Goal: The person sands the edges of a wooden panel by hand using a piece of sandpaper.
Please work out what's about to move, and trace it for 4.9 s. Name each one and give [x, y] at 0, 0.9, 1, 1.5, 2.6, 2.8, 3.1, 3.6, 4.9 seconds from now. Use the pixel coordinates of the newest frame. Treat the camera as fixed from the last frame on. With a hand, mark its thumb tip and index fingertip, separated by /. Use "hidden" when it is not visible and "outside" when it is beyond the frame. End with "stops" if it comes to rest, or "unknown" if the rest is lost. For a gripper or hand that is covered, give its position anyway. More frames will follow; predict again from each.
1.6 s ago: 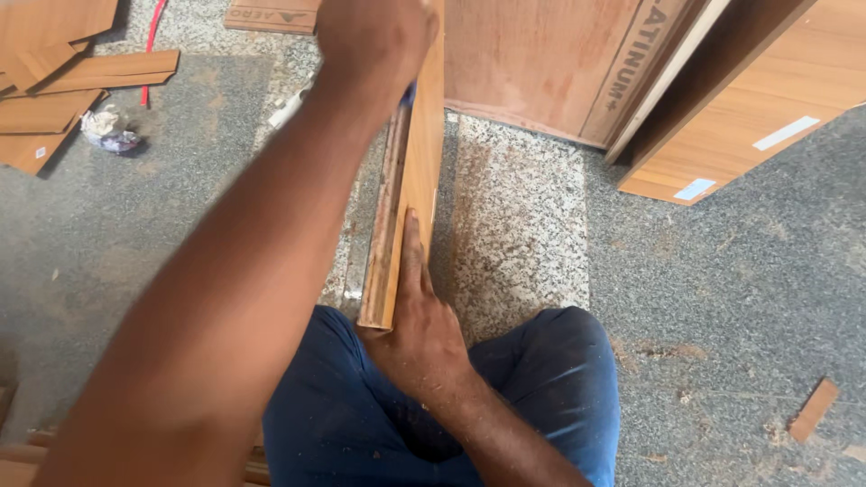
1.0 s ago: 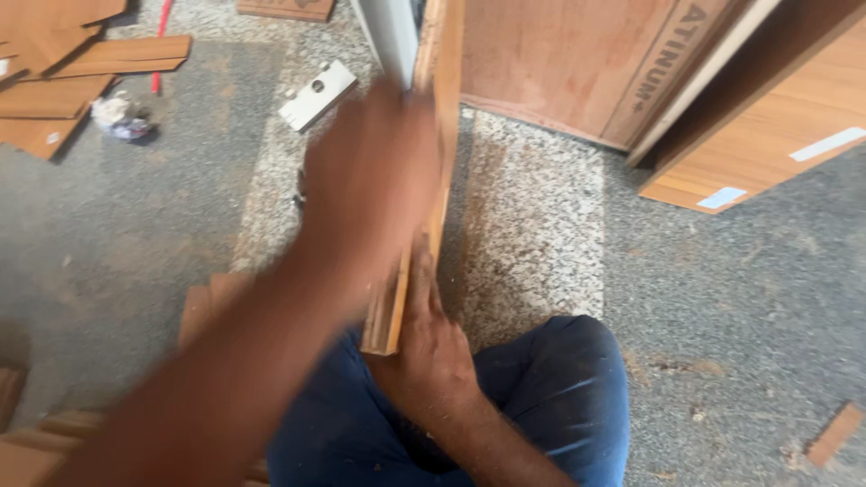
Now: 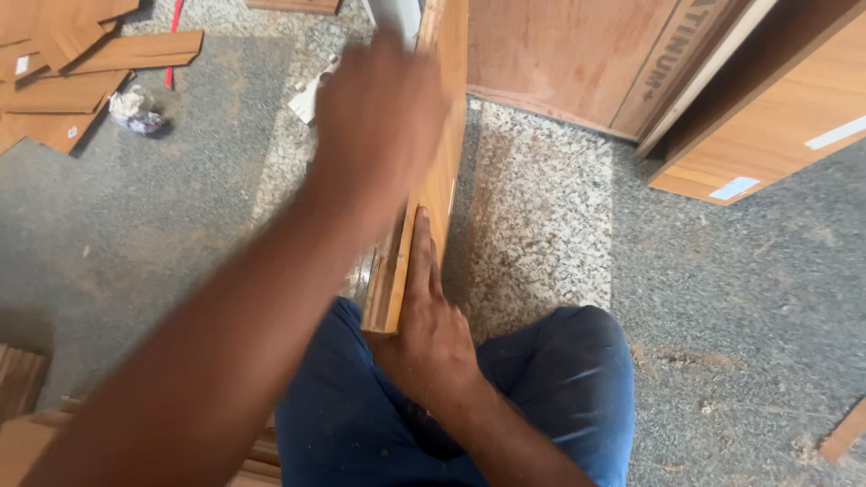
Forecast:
small blue hand plane: hidden hidden hidden [376, 243] [359, 288] [354, 301] [350, 312] hidden [365, 306]
wood-grain laminated plywood panel: [433, 183] [422, 177] [422, 173] [423, 161] [421, 176] [440, 166] [426, 169] [429, 177] [431, 164]
left hand: [431, 90]/[409, 90] [420, 47]/[407, 54] [424, 35]/[412, 52] [408, 280]/[379, 253] unknown
right hand: [374, 301]/[428, 223] [367, 313]/[433, 222] [369, 312]/[431, 221] [381, 320]/[394, 248] [368, 308]/[428, 224] [371, 313]/[437, 226] [371, 311]/[437, 230] [370, 317]/[434, 219] [389, 328]/[441, 242]

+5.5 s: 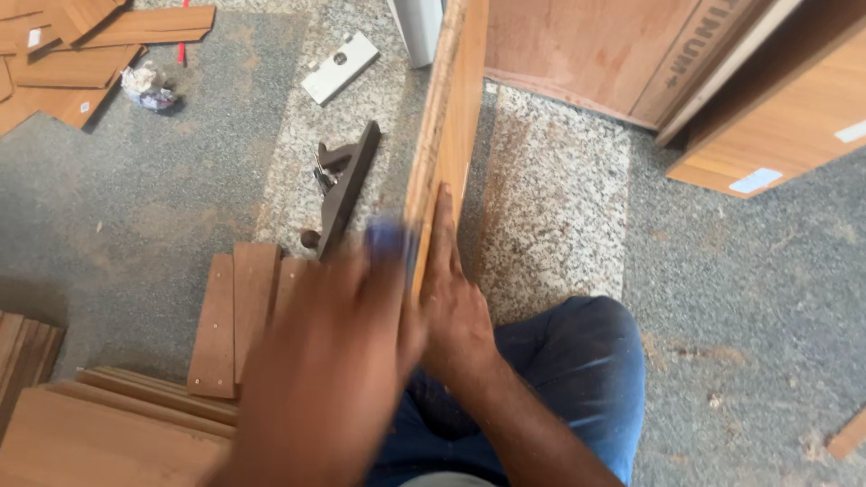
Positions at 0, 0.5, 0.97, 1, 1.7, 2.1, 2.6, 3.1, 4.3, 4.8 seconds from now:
small blue hand plane: [387, 243] [390, 212] [393, 188] [382, 219] [418, 79] [413, 169] [400, 183] hidden [398, 267] [398, 251]
wood-grain laminated plywood panel: [448, 135] [446, 125] [449, 103] [448, 104] [454, 127] [460, 117] [454, 123] [464, 156] [455, 152] [467, 156]
left hand: [407, 292]/[391, 242] outside [406, 238]/[397, 200] [395, 269]/[386, 238] [433, 129]/[415, 122] [438, 207]/[415, 165] [416, 230]/[398, 197] [457, 92]/[426, 70] [418, 318]/[399, 292] [481, 68]/[447, 38]
right hand: [395, 275]/[421, 192] [387, 299]/[446, 206] [385, 290]/[421, 210] [387, 289]/[409, 210] [382, 293]/[448, 211] [397, 291]/[430, 214] [390, 292]/[432, 211] [392, 292]/[455, 201] [412, 297]/[444, 216] [392, 292]/[456, 199]

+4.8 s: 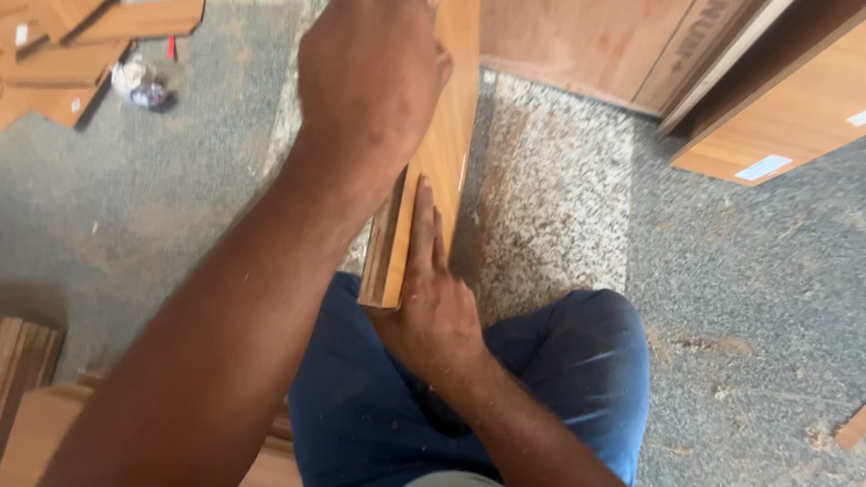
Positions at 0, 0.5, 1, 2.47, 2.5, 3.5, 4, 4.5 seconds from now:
small blue hand plane: [370, 246] [369, 229] [375, 227] [424, 75] [418, 106] [406, 255] [408, 204] [410, 155]
wood-grain laminated plywood panel: [447, 142] [436, 130] [437, 129] [462, 112] [455, 123] [459, 125] [452, 155] [454, 107]
left hand: [454, 48]/[416, 17] [398, 279]/[381, 210] [395, 275]/[379, 226] [444, 151]/[408, 126] [434, 169]/[400, 144] [441, 311]/[411, 265] [462, 54]/[430, 37] [449, 193]/[416, 173]
right hand: [374, 286]/[436, 188] [380, 291]/[389, 202] [394, 289]/[402, 205] [387, 283]/[458, 194] [386, 281]/[456, 191] [419, 293]/[447, 220] [393, 285]/[454, 198] [398, 272]/[439, 194]

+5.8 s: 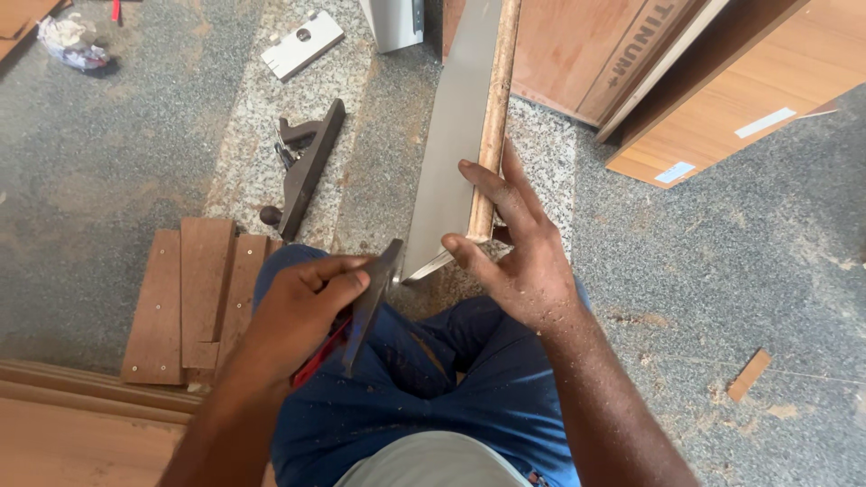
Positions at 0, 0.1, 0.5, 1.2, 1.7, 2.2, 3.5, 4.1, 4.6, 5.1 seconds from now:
small blue hand plane: [363, 314] [364, 317] [401, 282] [482, 84] [444, 98] hidden outside outside [401, 130] hidden
wood-grain laminated plywood panel: [467, 129] [468, 131] [477, 120] [480, 60] [460, 69] [447, 84] [447, 112] [433, 107] [432, 102] [432, 114]
left hand: [362, 281]/[380, 272] [364, 287]/[382, 275] [404, 271]/[409, 232] [481, 143]/[461, 108] [472, 138]/[447, 116] outside [475, 16]/outside outside [416, 184]/[402, 139] outside
right hand: [446, 243]/[471, 170] [447, 246]/[479, 172] [432, 244]/[484, 170] [420, 232]/[436, 196] [403, 231]/[450, 169] [411, 240]/[448, 176] [413, 251]/[422, 192] [399, 266]/[425, 200] [378, 281]/[407, 203] [377, 297]/[422, 206]

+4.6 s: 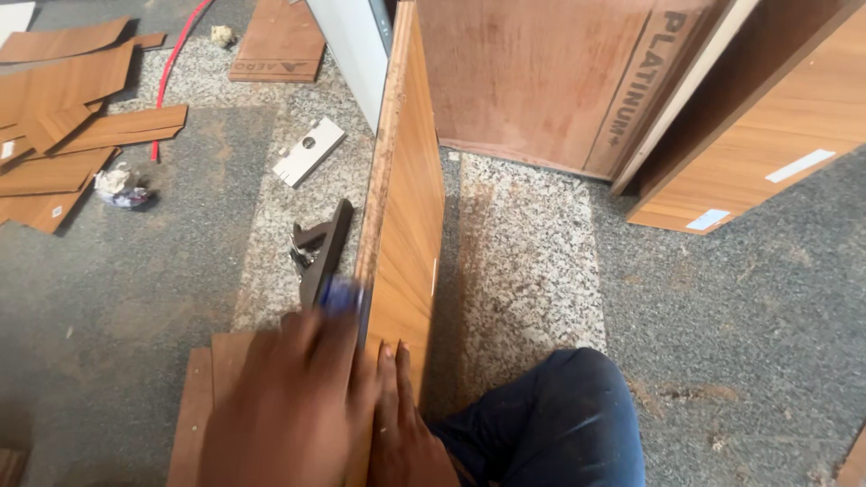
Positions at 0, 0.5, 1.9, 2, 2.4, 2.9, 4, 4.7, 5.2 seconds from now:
small blue hand plane: [344, 302] hidden [364, 261] [377, 155] [365, 233] hidden [386, 92] [382, 123] [379, 150]
wood-grain laminated plywood panel: [399, 230] [400, 243] [417, 227] [412, 232] [404, 236] [404, 253] [394, 236] [408, 242] [407, 242]
left hand: [365, 358]/[347, 310] [396, 123]/[373, 132] [387, 309]/[362, 268] [387, 182]/[378, 168] [378, 281]/[363, 255] [402, 149]/[378, 145] [408, 21]/outside [409, 84]/[385, 92] [392, 181]/[373, 168]
right hand: [362, 430]/[384, 339] [361, 450]/[400, 341] [379, 427]/[404, 344] [383, 424]/[406, 343] [347, 451]/[403, 350] [368, 440]/[395, 344] [377, 397]/[382, 339] [376, 387]/[381, 336] [375, 395]/[383, 345]

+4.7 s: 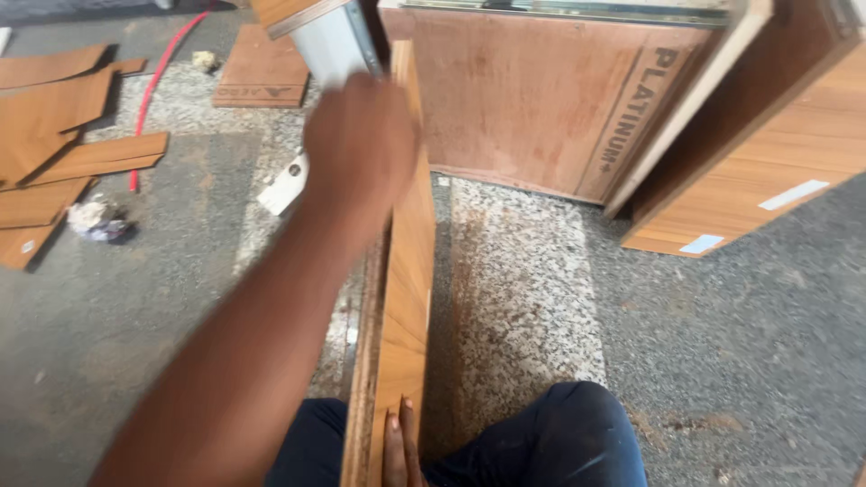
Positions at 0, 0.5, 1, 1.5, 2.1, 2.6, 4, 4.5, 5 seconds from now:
small blue hand plane: [371, 161] [369, 193] hidden hidden [385, 241] hidden [387, 105] [375, 182] [379, 165]
wood-grain laminated plywood panel: [403, 277] [401, 278] [387, 275] [406, 252] [418, 202] [405, 254] [407, 245] [405, 237] [411, 232]
left hand: [397, 117]/[373, 126] [383, 226]/[363, 212] [378, 95]/[359, 94] [406, 123]/[381, 115] [409, 277]/[386, 246] [413, 132]/[387, 120] [400, 131]/[386, 106] [406, 217]/[385, 195] [386, 211]/[372, 198]
right hand: [376, 438]/[379, 380] [374, 448]/[381, 389] [356, 450]/[370, 387] [417, 79]/[411, 75] [439, 41]/[412, 69] [420, 57]/[398, 83] [416, 55]/[385, 71] [419, 54]/[390, 69] [421, 44]/[391, 57]

